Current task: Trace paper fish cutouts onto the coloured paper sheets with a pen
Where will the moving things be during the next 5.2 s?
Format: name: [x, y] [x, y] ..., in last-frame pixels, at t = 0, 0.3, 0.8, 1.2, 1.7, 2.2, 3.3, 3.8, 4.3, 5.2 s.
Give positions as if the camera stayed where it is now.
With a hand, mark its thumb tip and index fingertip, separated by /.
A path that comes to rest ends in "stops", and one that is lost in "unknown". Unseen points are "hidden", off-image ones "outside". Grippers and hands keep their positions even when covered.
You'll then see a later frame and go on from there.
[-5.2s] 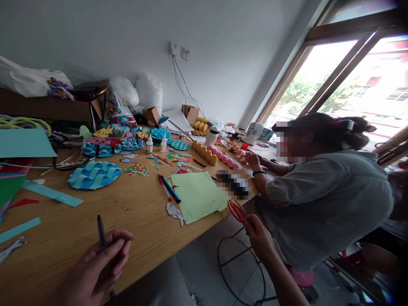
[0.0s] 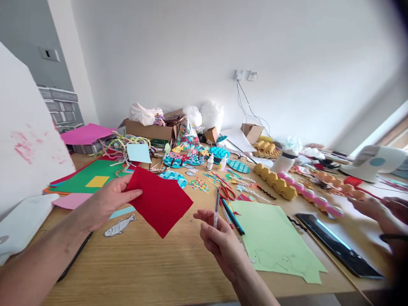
clear pen with black ends: [216, 212] [207, 219] [195, 226] [234, 234] [230, 228] [219, 224] [170, 222] [163, 222] [191, 211] [191, 227]
red paper sheet: [159, 201] [173, 217] [172, 246] [172, 249] [176, 247] stops
wide white paper fish cutout: [239, 247] [239, 247] [239, 247] [239, 247] [234, 244] [223, 240] [169, 249] [164, 246] stops
small white paper fish cutout: [232, 238] [232, 238] [232, 238] [232, 238] [229, 238] [219, 234] [166, 234] [162, 232] [187, 223] [206, 225]
left hand: [149, 190]/[151, 180] [166, 209]/[169, 199] [155, 245]/[166, 222] [153, 238]/[158, 228] [169, 252]/[177, 245] [166, 244]/[175, 239] [150, 264]/[162, 252] [148, 261]/[165, 253] [146, 262]/[165, 259] [148, 264]/[164, 258]
right hand: [201, 224]/[199, 216] [192, 230]/[193, 224] [196, 240]/[194, 220] [234, 247]/[231, 244] [232, 247]/[235, 245] [226, 240]/[223, 234] [172, 237]/[172, 232] [167, 235]/[166, 229] [190, 225]/[188, 221] [193, 238]/[191, 242]

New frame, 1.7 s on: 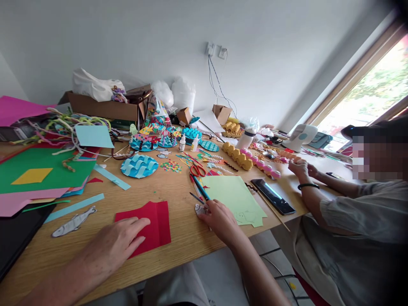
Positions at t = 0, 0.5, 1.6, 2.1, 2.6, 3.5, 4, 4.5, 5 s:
clear pen with black ends: [200, 201] [189, 199] [139, 206] [132, 207] [162, 192] [161, 207] [171, 197] [155, 221] [156, 221]
wide white paper fish cutout: [203, 212] [193, 211] [138, 232] stops
small white paper fish cutout: [199, 208] [189, 207] [135, 219] [131, 218] [158, 204] [177, 202] stops
left hand: [139, 234]/[150, 225] [135, 228]/[147, 221] [119, 251]/[132, 236] [116, 249]/[135, 236] [114, 250]/[136, 242] stops
right hand: [201, 215]/[204, 213] [196, 211]/[194, 206] [142, 220]/[141, 215] [137, 219]/[136, 214] [161, 205]/[159, 201] [164, 216]/[162, 220] [167, 209]/[163, 212] [159, 232]/[153, 220] [159, 232]/[153, 222]

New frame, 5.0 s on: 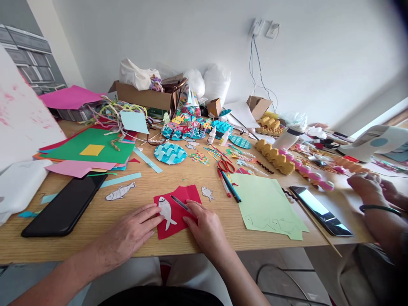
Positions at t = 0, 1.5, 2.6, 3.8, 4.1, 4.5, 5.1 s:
clear pen with black ends: [184, 207] [170, 197] [167, 200] [193, 192] [218, 189] [210, 195] [198, 209]
left hand: [149, 225]/[164, 220] [155, 227]/[170, 217] [150, 225]/[166, 217] [147, 219]/[161, 221] [150, 210]/[162, 218] [149, 216]/[165, 222] [152, 226]/[168, 225]
right hand: [186, 217]/[181, 206] [172, 213]/[170, 213] [169, 217]/[167, 213] [194, 191]/[189, 172] [207, 187]/[197, 178] [186, 194]/[190, 194] [181, 215]/[180, 217]

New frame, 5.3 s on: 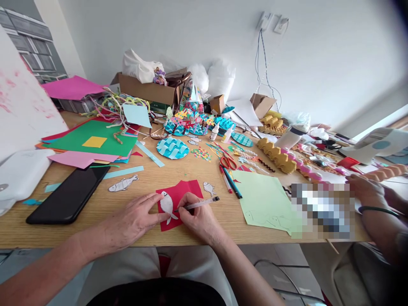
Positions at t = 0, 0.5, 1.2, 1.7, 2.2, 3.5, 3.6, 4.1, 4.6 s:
clear pen with black ends: [198, 205] [197, 206] [195, 203] [193, 197] [188, 189] [186, 186] [187, 187] [192, 196] [193, 206]
right hand: [182, 210]/[181, 212] [180, 211]/[180, 213] [180, 210]/[179, 212] [179, 203]/[179, 205] [177, 195]/[175, 196] [174, 192]/[172, 194] [175, 193]/[173, 195] [178, 200]/[177, 202] [179, 207]/[178, 211]

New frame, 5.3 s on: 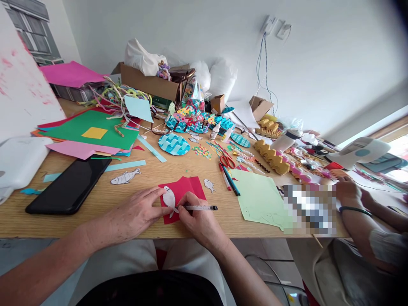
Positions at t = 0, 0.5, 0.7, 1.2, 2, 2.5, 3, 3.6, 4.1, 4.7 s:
clear pen with black ends: [198, 208] [204, 213] [206, 214] [205, 211] [208, 208] [206, 209] [202, 208] [198, 206] [205, 208] [208, 207]
right hand: [182, 207]/[180, 212] [187, 210]/[185, 215] [188, 212]/[187, 218] [189, 212]/[188, 216] [190, 211]/[190, 215] [189, 212]/[188, 215] [185, 212]/[183, 214] [182, 209]/[179, 213] [185, 212]/[185, 215] [187, 211]/[186, 215]

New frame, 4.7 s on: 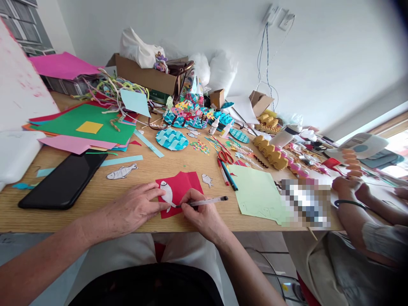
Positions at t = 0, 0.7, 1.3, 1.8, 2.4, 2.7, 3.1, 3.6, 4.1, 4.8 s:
clear pen with black ends: [205, 201] [196, 203] [195, 207] [194, 209] [201, 204] [198, 204] [195, 207] [194, 209] [193, 208] [193, 204]
right hand: [184, 205]/[182, 209] [179, 205]/[177, 208] [177, 209]/[176, 212] [176, 211]/[174, 215] [179, 207]/[177, 210] [179, 206]/[177, 209] [178, 208]/[176, 212] [175, 212]/[172, 215] [174, 211]/[173, 215] [175, 207]/[174, 211]

